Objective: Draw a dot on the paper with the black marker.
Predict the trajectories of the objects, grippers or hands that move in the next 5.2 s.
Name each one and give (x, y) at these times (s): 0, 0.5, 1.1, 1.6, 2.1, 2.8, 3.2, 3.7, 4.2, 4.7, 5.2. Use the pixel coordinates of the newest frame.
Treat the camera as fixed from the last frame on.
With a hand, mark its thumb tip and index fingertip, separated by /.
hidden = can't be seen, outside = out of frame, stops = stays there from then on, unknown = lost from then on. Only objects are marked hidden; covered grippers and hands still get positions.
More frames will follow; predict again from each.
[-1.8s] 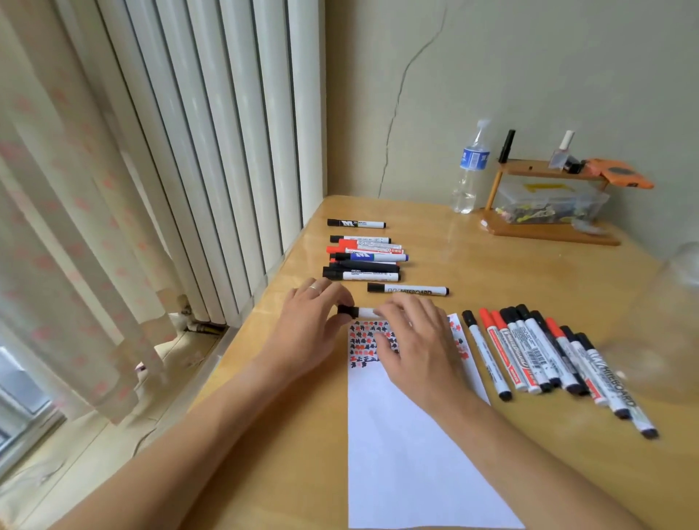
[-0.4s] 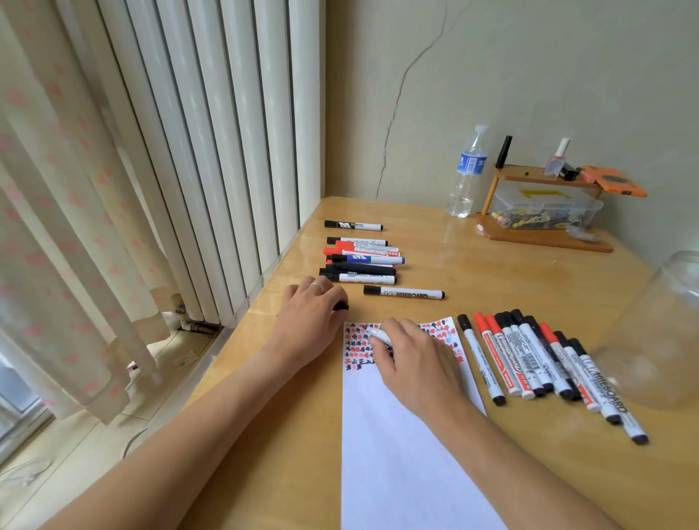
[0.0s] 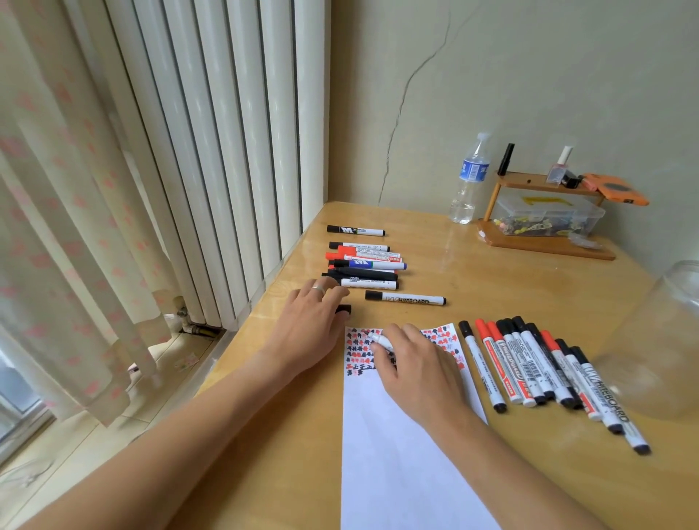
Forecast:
white marker with black ends: (384, 343) (390, 327) (412, 348) (409, 356) (409, 355) (405, 357) (408, 356) (407, 357) (421, 341) (402, 348) (394, 337)
black marker cap: (343, 309) (340, 311) (340, 311) (340, 311) (340, 311) (340, 311) (340, 311) (340, 311) (346, 311) (352, 340) (348, 336)
left hand: (347, 309)/(348, 291) (362, 391)/(359, 336) (360, 391)/(360, 332) (359, 390)/(362, 338) (358, 390)/(361, 338) (359, 389)/(361, 338) (359, 389)/(362, 337) (345, 337)/(343, 330) (347, 307)/(351, 298) (352, 344)/(361, 331) (354, 342)/(357, 323)
right hand: (379, 341)/(387, 342) (394, 339)/(386, 335) (383, 338)/(383, 335) (379, 353)/(389, 365) (379, 353)/(390, 364) (376, 354)/(385, 363) (379, 353)/(388, 363) (377, 360)/(385, 368) (396, 329)/(390, 325) (387, 340)/(374, 338) (403, 328)/(399, 332)

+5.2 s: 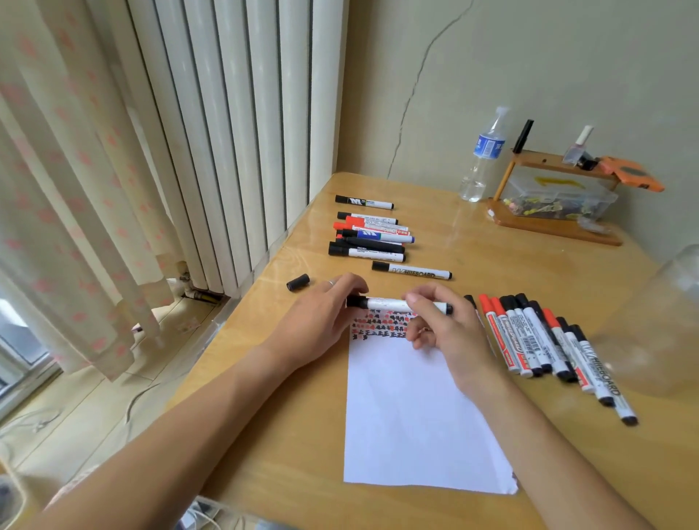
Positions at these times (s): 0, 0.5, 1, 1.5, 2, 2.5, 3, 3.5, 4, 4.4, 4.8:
white marker with black ends: (401, 305) (399, 325) (398, 329) (403, 333) outside outside hidden hidden hidden hidden hidden
black marker cap: (356, 302) (361, 315) (362, 320) (380, 317) (672, 494) outside hidden hidden hidden hidden hidden
white whiteboard marker with black ends: (412, 271) (412, 271) (412, 271) (412, 271) (412, 271) (412, 271) (412, 271) (412, 271) (412, 271) (402, 272) (390, 279)
black marker cap: (380, 266) (380, 266) (380, 266) (380, 266) (380, 266) (380, 266) (380, 266) (380, 266) (380, 266) (380, 268) (366, 275)
left hand: (360, 308)/(365, 290) (361, 320)/(367, 309) (360, 325)/(370, 316) (381, 325)/(391, 308) (644, 473)/(658, 428) outside outside (607, 458)/(608, 403) (367, 296)/(372, 268) (365, 284)/(367, 259) (371, 276)/(369, 278)
right hand: (410, 296)/(406, 300) (392, 331)/(395, 323) (389, 331)/(395, 327) (396, 339)/(411, 337) outside outside outside outside (408, 318)/(400, 316) (409, 281)/(409, 259) (399, 286)/(395, 278)

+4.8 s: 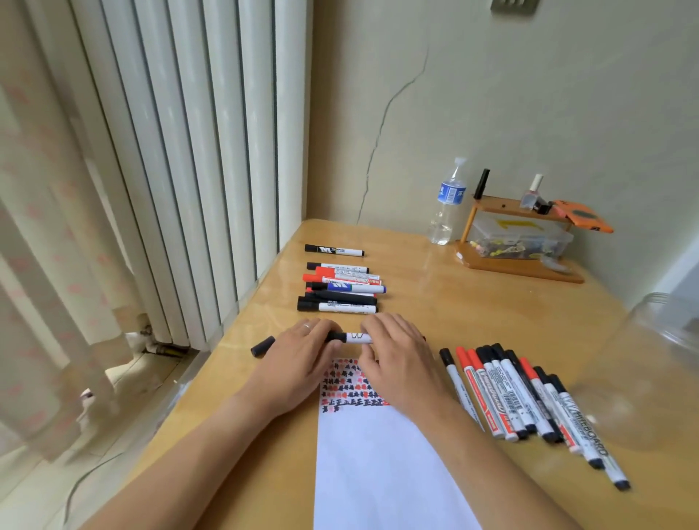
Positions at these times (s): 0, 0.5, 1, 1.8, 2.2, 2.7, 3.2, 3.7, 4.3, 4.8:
white whiteboard marker with black ends: (363, 338) (353, 351) (347, 354) (368, 337) (368, 337) (384, 355) (415, 367) (406, 374) (397, 377) (400, 375)
black marker cap: (336, 337) hidden hidden (327, 334) (326, 332) stops
left hand: (342, 339)/(341, 338) (341, 343)/(338, 351) (341, 343)/(331, 354) (323, 339)/(328, 328) (340, 355)/(342, 341) (362, 403)/(371, 360) (361, 403)/(369, 357) (360, 415)/(366, 354) stops
right hand: (373, 345)/(368, 337) (347, 353)/(353, 349) (338, 353)/(351, 355) (371, 346)/(372, 338) (372, 345)/(375, 322) (391, 336)/(373, 324) (382, 354)/(381, 355) (366, 374)/(377, 384) stops

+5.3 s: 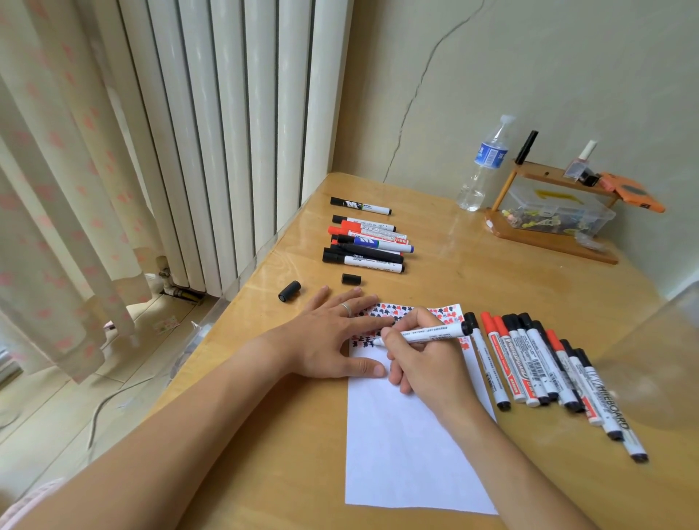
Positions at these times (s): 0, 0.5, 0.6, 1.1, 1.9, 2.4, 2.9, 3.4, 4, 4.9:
white whiteboard marker with black ends: (424, 333) (426, 334) (424, 334) (433, 332) (429, 335) (422, 335) (421, 338) (394, 323) (397, 337) (418, 329)
black marker cap: (351, 280) (351, 280) (351, 280) (351, 280) (350, 291) (366, 301) (369, 318) (350, 297) (358, 321) (397, 304)
left hand: (384, 364)/(392, 314) (384, 363)/(394, 314) (382, 364)/(393, 313) (377, 341)/(388, 307) (349, 291)/(357, 284) (364, 307)/(379, 296) (369, 323)/(389, 319) (353, 304)/(367, 293) (362, 325)/(376, 315) (372, 326)/(378, 287)
right hand: (387, 331)/(397, 340) (390, 330)/(399, 340) (389, 329)/(398, 340) (394, 327)/(402, 340) (390, 323)/(399, 327) (402, 317)/(398, 319) (396, 320)/(396, 324) (405, 325)/(404, 328) (391, 338)/(400, 346) (414, 330)/(429, 332)

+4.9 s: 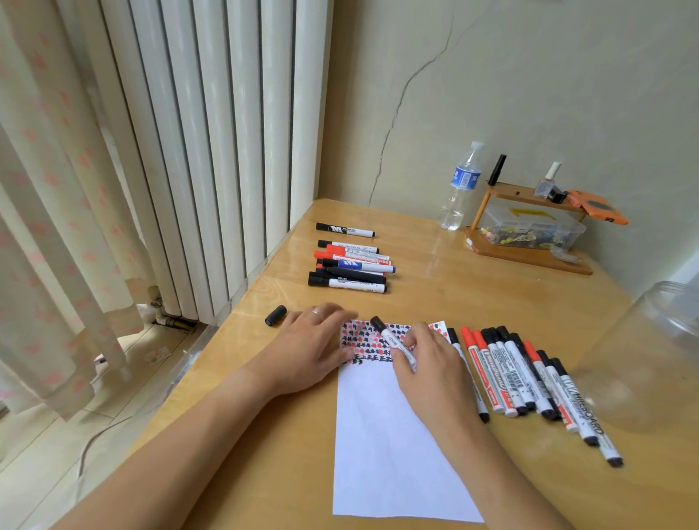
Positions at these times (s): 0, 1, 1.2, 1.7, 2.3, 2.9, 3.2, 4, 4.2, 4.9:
white whiteboard marker with black ends: (399, 346) hidden hidden (455, 362) stops
black marker cap: (378, 323) hidden hidden (451, 333) stops
all-black marker: (354, 275) (354, 275) (354, 275) (354, 275) (344, 280) (353, 320) (365, 335) (389, 332) (408, 336) (422, 341)
slim black marker cap: hidden hidden hidden hidden hidden (326, 324) (332, 330) (337, 328) (340, 331) (334, 324)
black-capped white marker with barcode: (347, 284) (347, 284) (347, 284) (347, 284) (339, 287) (352, 301) (349, 308) stops
left hand: (355, 345)/(359, 307) (355, 348)/(365, 327) (355, 347)/(364, 327) (351, 338)/(358, 325) (342, 324)/(351, 314) (336, 330)/(338, 306) (345, 338)/(349, 311) (337, 333)/(354, 318) (338, 334)/(352, 318) (363, 372)/(367, 327)
right hand: (395, 347)/(409, 348) (428, 346)/(422, 346) (432, 348)/(428, 349) (396, 328)/(389, 328) (352, 286)/(354, 278) (374, 327)/(372, 318) (385, 344)/(382, 332) (392, 336)/(389, 323) (414, 324)/(393, 313) (391, 333)/(391, 337)

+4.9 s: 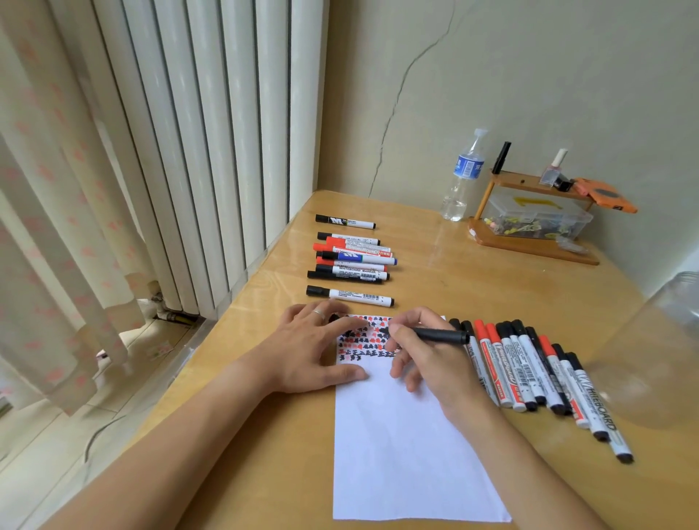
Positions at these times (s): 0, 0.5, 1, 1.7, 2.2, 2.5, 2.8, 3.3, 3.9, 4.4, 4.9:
all-black marker: (426, 334) (410, 341) (409, 342) (408, 341) (408, 341) (409, 342) (410, 341) (414, 338) (394, 331) (374, 335) (372, 336)
slim black marker cap: (334, 318) (336, 317) (336, 319) (336, 319) (336, 319) (337, 320) (343, 330) (341, 326) (349, 327) (337, 323) (337, 325)
left hand: (365, 366)/(368, 320) (364, 368)/(369, 329) (362, 371)/(369, 336) (362, 371)/(368, 337) (361, 372)/(367, 337) (358, 363)/(370, 337) (336, 346)/(365, 321) (334, 329)/(349, 320) (345, 331)/(355, 321) stops
right hand: (393, 327)/(393, 330) (376, 338)/(390, 352) (375, 340)/(390, 353) (376, 340)/(389, 353) (374, 339)/(389, 353) (377, 342)/(392, 353) (376, 336)/(390, 351) (378, 331)/(388, 342) (401, 318)/(372, 320) (380, 344)/(377, 332) (376, 345)/(376, 335)

